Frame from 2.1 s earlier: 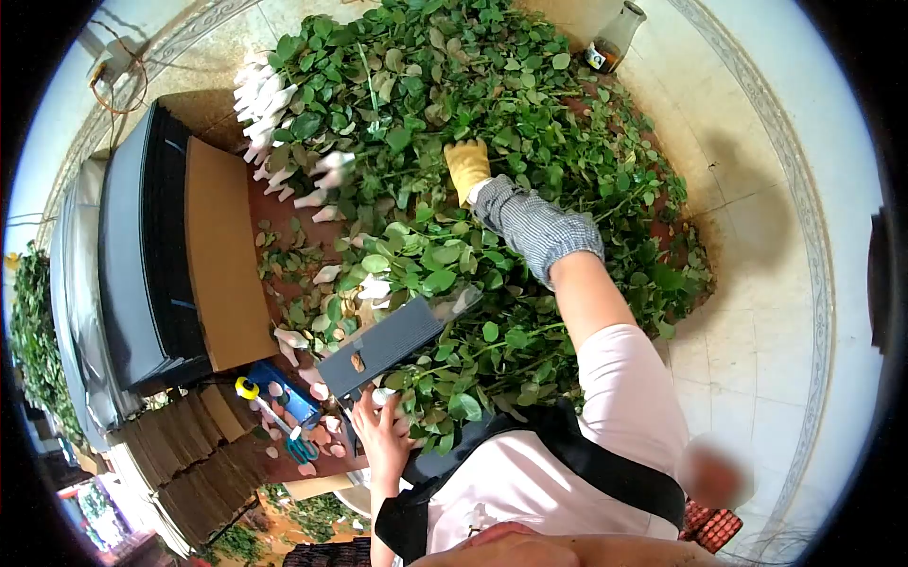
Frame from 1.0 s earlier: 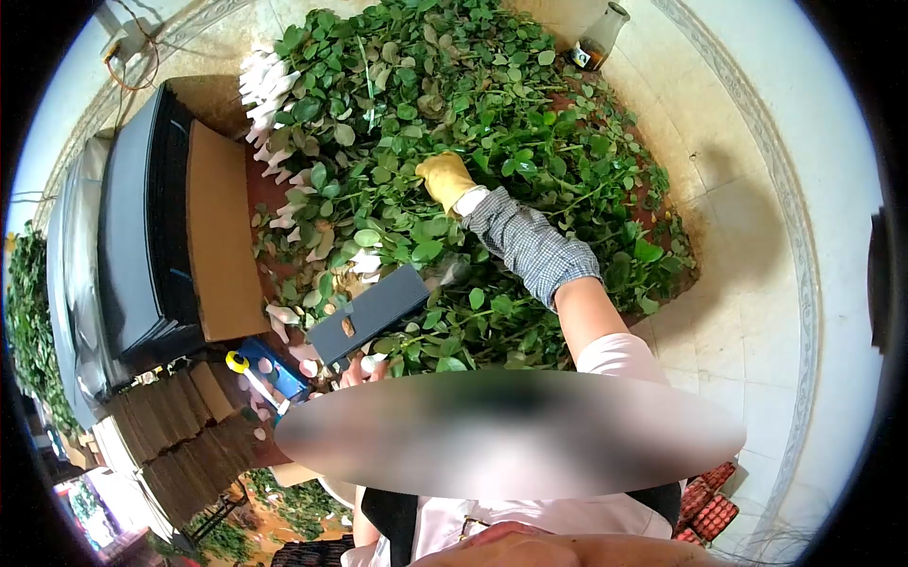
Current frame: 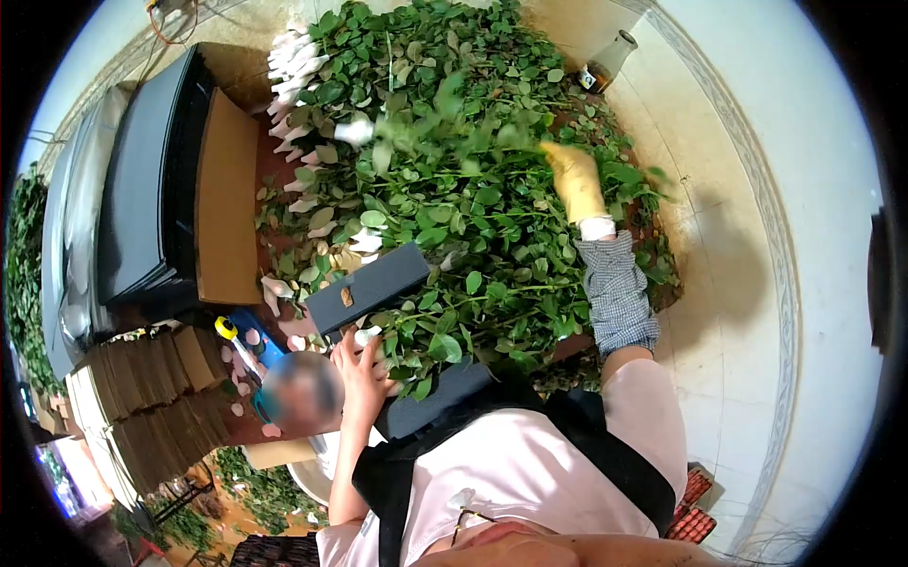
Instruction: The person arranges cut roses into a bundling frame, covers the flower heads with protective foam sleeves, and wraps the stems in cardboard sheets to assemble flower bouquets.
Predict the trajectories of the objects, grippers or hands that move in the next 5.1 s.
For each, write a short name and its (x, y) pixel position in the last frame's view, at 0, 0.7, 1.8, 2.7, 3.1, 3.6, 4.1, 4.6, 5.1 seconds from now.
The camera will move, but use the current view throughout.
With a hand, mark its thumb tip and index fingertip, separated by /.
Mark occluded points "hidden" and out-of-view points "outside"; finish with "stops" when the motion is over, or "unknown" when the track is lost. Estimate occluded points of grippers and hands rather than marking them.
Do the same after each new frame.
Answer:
leafy pink rose stem: hidden (431, 168) (457, 131) (475, 140) (463, 301) (448, 282) stops
white foam sleeve: hidden hidden (306, 168) (340, 158) (351, 327) stops
white foam sleeve: hidden hidden hidden hidden hidden (386, 386) (387, 377) (304, 382) (306, 395)
left hand: (387, 376)/(377, 338) (383, 380)/(376, 339) (384, 376)/(375, 337) (383, 379)/(374, 339) (386, 376)/(375, 341) (368, 373)/(357, 350) (379, 384)/(375, 388) (317, 384)/(319, 387) (310, 383)/(306, 385)
right hand: (552, 163)/(539, 150) (458, 176)/(455, 171) (536, 131)/(514, 112) (569, 155)/(566, 149) (525, 274)/(515, 267) (491, 315)/(493, 289) (415, 372)/(415, 362) (406, 371)/(410, 359) (404, 356)/(409, 344)

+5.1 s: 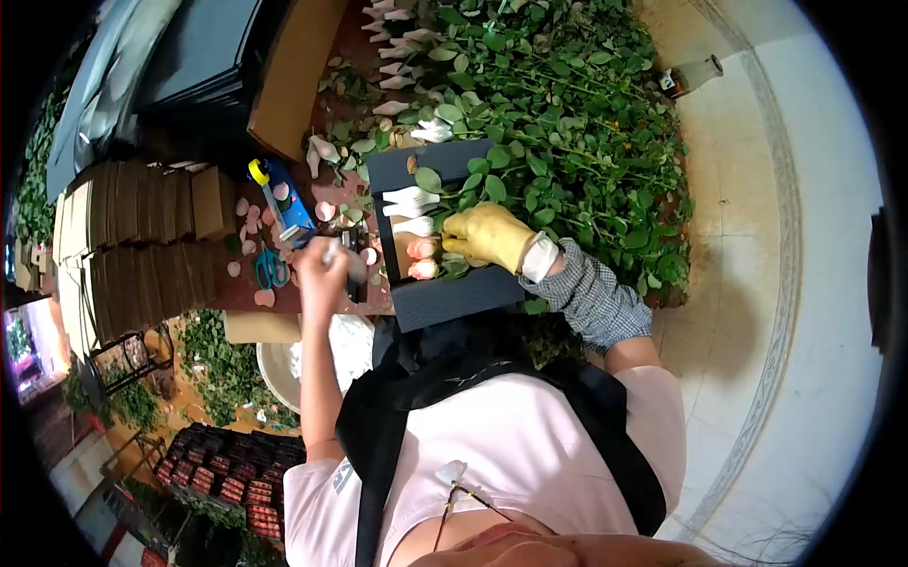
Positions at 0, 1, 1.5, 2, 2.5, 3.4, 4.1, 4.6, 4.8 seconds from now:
leafy pink rose stem: (497, 191) (497, 191) (507, 191) (479, 186) (479, 186) (479, 186) (479, 186) hidden hidden
white foam sleeve: (409, 196) (409, 196) (419, 199) (287, 346) hidden hidden hidden hidden hidden
left hand: (344, 241)/(337, 243) (396, 211)/(391, 209) (408, 206)/(396, 208) (274, 330)/(250, 331) (391, 253)/(391, 240) (419, 274)/(411, 253) (405, 226)/(385, 210) (375, 244)/(371, 233) (308, 318)/(309, 313)
right hand: (448, 243)/(455, 234) (448, 207)/(453, 209) (445, 205)/(452, 204) (442, 233)/(436, 219) (430, 269)/(436, 242) (419, 240)/(426, 232) (423, 229)/(434, 221) (415, 217)/(400, 196) (418, 219)/(404, 193)

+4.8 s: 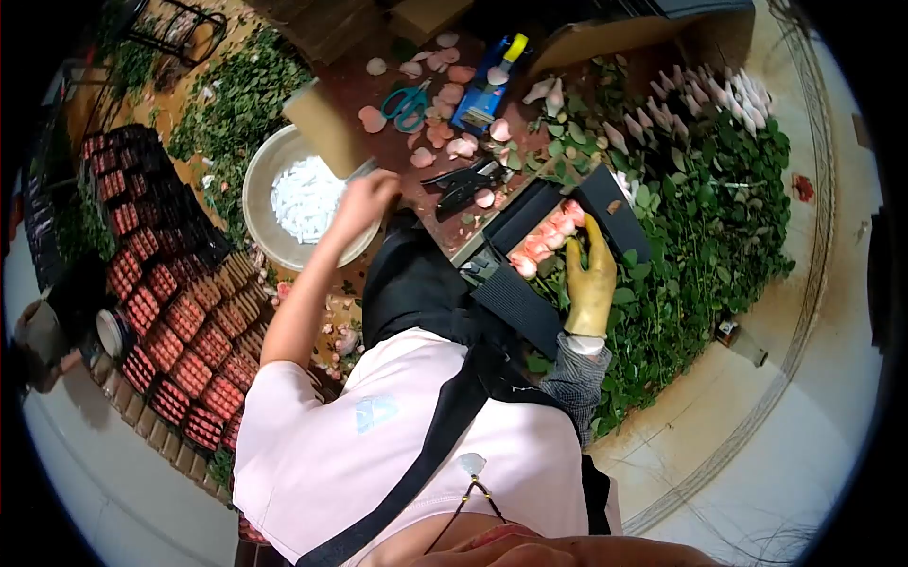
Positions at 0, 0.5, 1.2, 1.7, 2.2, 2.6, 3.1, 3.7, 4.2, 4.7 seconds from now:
black corrugated bouquet wrapper with roses: (556, 259) (556, 259) (556, 259) (556, 259) (556, 259) (556, 259) (556, 259) (545, 248) (584, 273) (567, 250)
small brown cardboard divider: hidden hidden (445, 3) (445, 9) (593, 234) (583, 255) (558, 253) (560, 251) (558, 244) (581, 226)
left hand: (396, 183)/(396, 178) (347, 143)/(324, 142) (425, 21)/(425, 12) (420, 25)/(415, 26) (543, 217)/(538, 213) (550, 211)/(562, 191) (539, 279)/(589, 249) (539, 283)/(580, 243) (541, 272)/(584, 242) (547, 295)/(585, 250)
right hand: (576, 241)/(592, 216) (590, 261)/(608, 234) (620, 308)/(642, 289) (620, 304)/(642, 285) (606, 292)/(620, 266) (595, 271)/(586, 266) (560, 262)/(558, 265) (522, 337)/(525, 320) (561, 321)/(571, 329) (586, 244)/(583, 255)

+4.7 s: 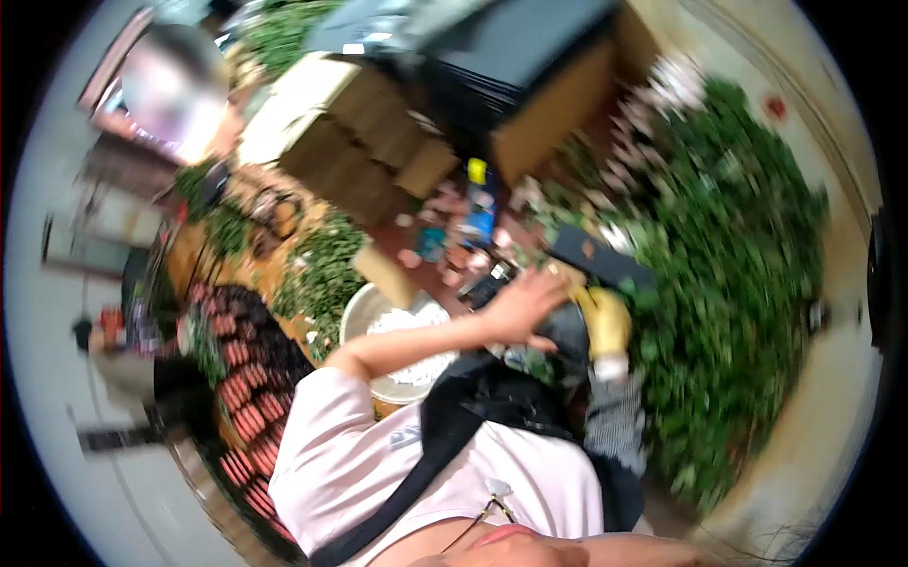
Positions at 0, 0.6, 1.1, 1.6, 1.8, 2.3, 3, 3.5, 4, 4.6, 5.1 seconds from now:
black stapler: (487, 285) (487, 285) (487, 285) (487, 285) (487, 285) (487, 285) (487, 285) (486, 282) (479, 280) (512, 322) (494, 337)
left hand: (552, 344)/(568, 293) (550, 334)/(518, 287) (518, 314)/(512, 308) (545, 330)/(571, 298) (540, 329)/(569, 301) (543, 328)/(566, 298) (546, 325)/(545, 289) (500, 312)/(498, 287) (482, 295)/(485, 283) (491, 326)/(487, 310) (459, 322)/(479, 302)
right hand: (576, 290)/(587, 305) (579, 295)/(590, 303) (581, 294)/(590, 304) (580, 293)/(590, 302) (580, 297)/(589, 302) (608, 282)/(613, 264) (628, 353)/(636, 353) (555, 321)/(550, 292) (555, 317)/(550, 289) stops

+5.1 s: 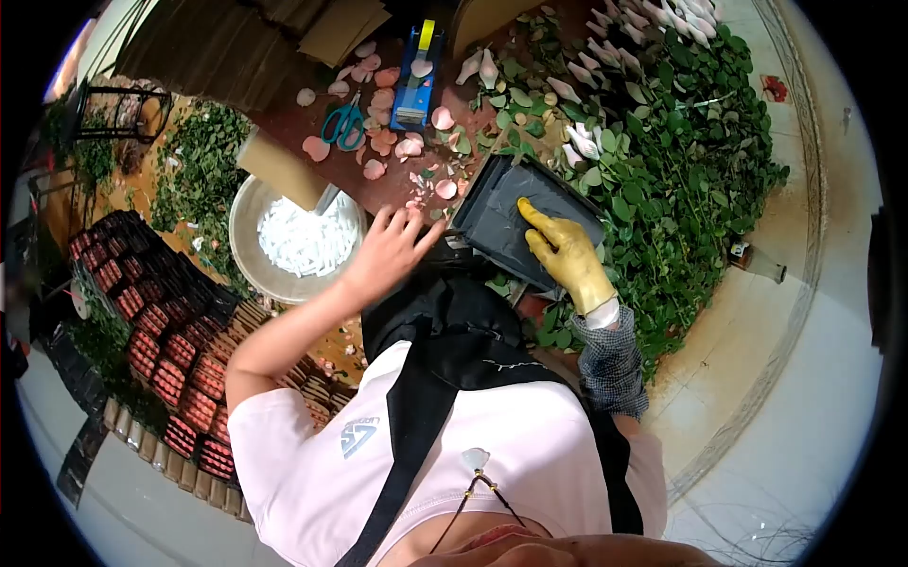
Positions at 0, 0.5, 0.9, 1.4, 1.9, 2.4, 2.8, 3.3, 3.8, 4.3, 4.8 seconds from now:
black corrugated bouquet wrapper with roses: (528, 224) (527, 221) (533, 214) (575, 235) (552, 233) (542, 234) (538, 225) stops
black stapler: (437, 247) (428, 196) (471, 161) (475, 172) (566, 317) (567, 286) (595, 318) (418, 201) (404, 190) (415, 180) (418, 176)
left hand: (403, 241)/(429, 214) (413, 204)/(431, 184) (480, 155)/(475, 175) (498, 226)/(491, 171) (542, 257)/(565, 240) (547, 252)/(558, 242) (508, 247)/(519, 235) (424, 229)/(404, 195) (385, 208)/(369, 178) (391, 194)/(387, 176) (391, 171)/(390, 157)
right hand: (531, 235)/(523, 206) (532, 232)/(523, 206) (534, 228)/(525, 203) (553, 283)/(556, 248) (569, 345)/(577, 344) (567, 317)/(553, 305) (592, 339)/(576, 332) (460, 204)/(458, 170) (392, 130)/(390, 139) (535, 200)/(526, 229) (433, 57)/(441, 56)

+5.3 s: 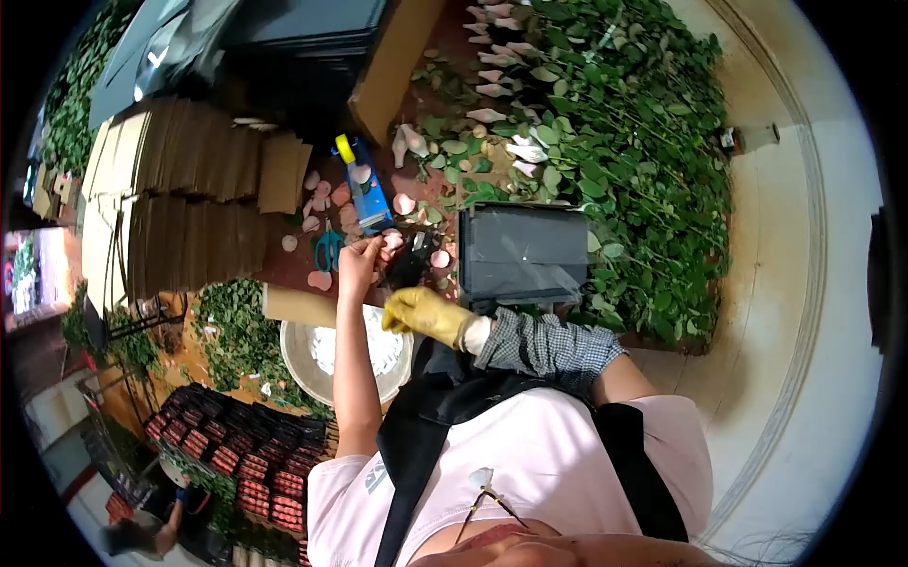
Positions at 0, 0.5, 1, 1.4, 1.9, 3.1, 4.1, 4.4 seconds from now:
black corrugated bouquet wrapper with roses: (522, 255) (522, 255) (522, 251) (509, 248) (504, 242) (695, 332) (621, 378) (559, 379)
strip of clear tape: (383, 276) (627, 261) (608, 283) (616, 273) (586, 262) hidden hidden hidden
left hand: (383, 240)/(388, 250) (621, 210)/(623, 214) (568, 303)/(609, 272) (600, 264)/(604, 248) (593, 275)/(602, 246) (641, 373)/(652, 277) (587, 460)/(569, 412) (561, 477)/(497, 452)
right hand: (386, 304)/(386, 321) (627, 289)/(610, 300) (609, 305)/(597, 312) (632, 297)/(617, 306) (578, 283)/(570, 279) (690, 381)/(683, 363) (603, 358)/(587, 344) (516, 405)/(500, 397)

